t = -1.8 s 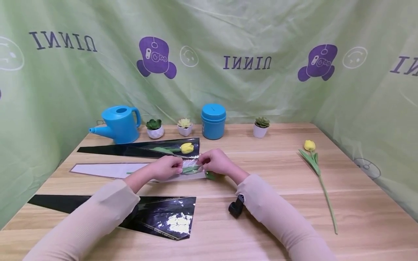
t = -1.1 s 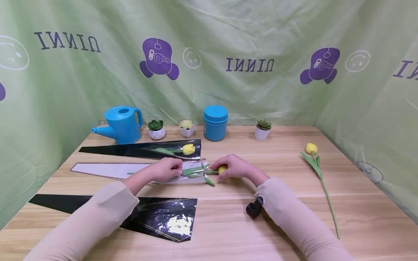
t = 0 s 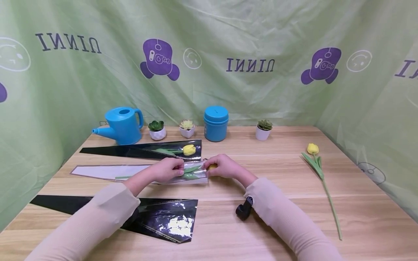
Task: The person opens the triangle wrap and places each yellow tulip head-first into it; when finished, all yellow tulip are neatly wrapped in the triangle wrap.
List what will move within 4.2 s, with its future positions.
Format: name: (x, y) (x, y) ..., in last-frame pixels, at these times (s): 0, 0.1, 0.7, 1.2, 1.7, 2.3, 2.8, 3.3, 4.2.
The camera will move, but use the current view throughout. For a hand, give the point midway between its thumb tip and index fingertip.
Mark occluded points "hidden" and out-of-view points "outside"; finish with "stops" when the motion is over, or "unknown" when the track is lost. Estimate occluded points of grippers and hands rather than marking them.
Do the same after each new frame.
yellow tulip: (187, 173) (187, 173) (186, 172) (184, 171) (182, 170) (181, 169) (175, 172) (169, 174) (147, 172)
right hand: (204, 173) (204, 172) (213, 170) (211, 165) (207, 163) (206, 163) (202, 164) (196, 166) (204, 166)

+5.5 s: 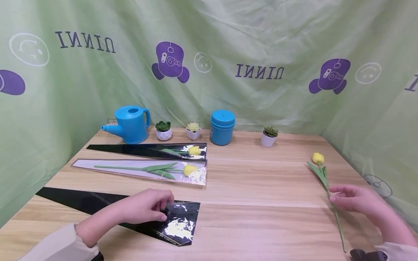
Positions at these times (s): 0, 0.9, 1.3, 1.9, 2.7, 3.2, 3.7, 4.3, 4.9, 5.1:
yellow tulip: (328, 191) (329, 192) (331, 194) (319, 183) (305, 169) (285, 167) (271, 169) (252, 176) (236, 184) (231, 188)
black triangle wrap: (136, 225) (136, 224) (135, 219) (135, 215) (138, 210) (140, 208) stops
left hand: (170, 214) (169, 218) (168, 216) (170, 212) (175, 206) (178, 202) (178, 201) (179, 198) stops
right hand: (334, 197) (333, 205) (335, 206) unknown

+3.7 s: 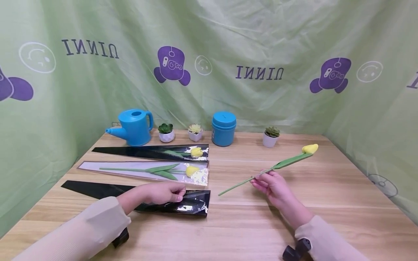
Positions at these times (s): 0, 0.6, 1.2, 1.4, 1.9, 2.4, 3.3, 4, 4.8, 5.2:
yellow tulip: (271, 169) (252, 176) (236, 184) (232, 188) (231, 188) (230, 189) (230, 188) (226, 190) (217, 193) (210, 194)
right hand: (260, 176) (241, 182) (220, 192) (218, 196) (220, 194) (233, 181) (238, 188) (235, 191) (228, 195) (221, 195)

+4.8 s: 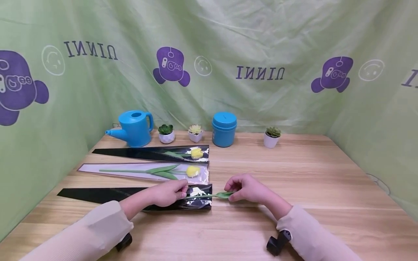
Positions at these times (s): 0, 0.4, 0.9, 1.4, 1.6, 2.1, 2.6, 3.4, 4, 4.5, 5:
yellow tulip: (217, 195) (210, 196) (204, 197) (202, 198) (203, 198) (202, 198) (203, 199) (197, 199) (191, 198) (189, 198) (187, 199)
right hand: (228, 197) (221, 197) (215, 197) (215, 197) (220, 202) (229, 203) (231, 202) (221, 201) (211, 198) (208, 198) (217, 196)

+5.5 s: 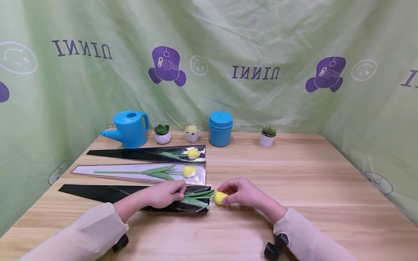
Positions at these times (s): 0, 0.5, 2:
yellow tulip: (185, 199) (181, 201) (171, 202)
right hand: (220, 198) (215, 197) (200, 198)

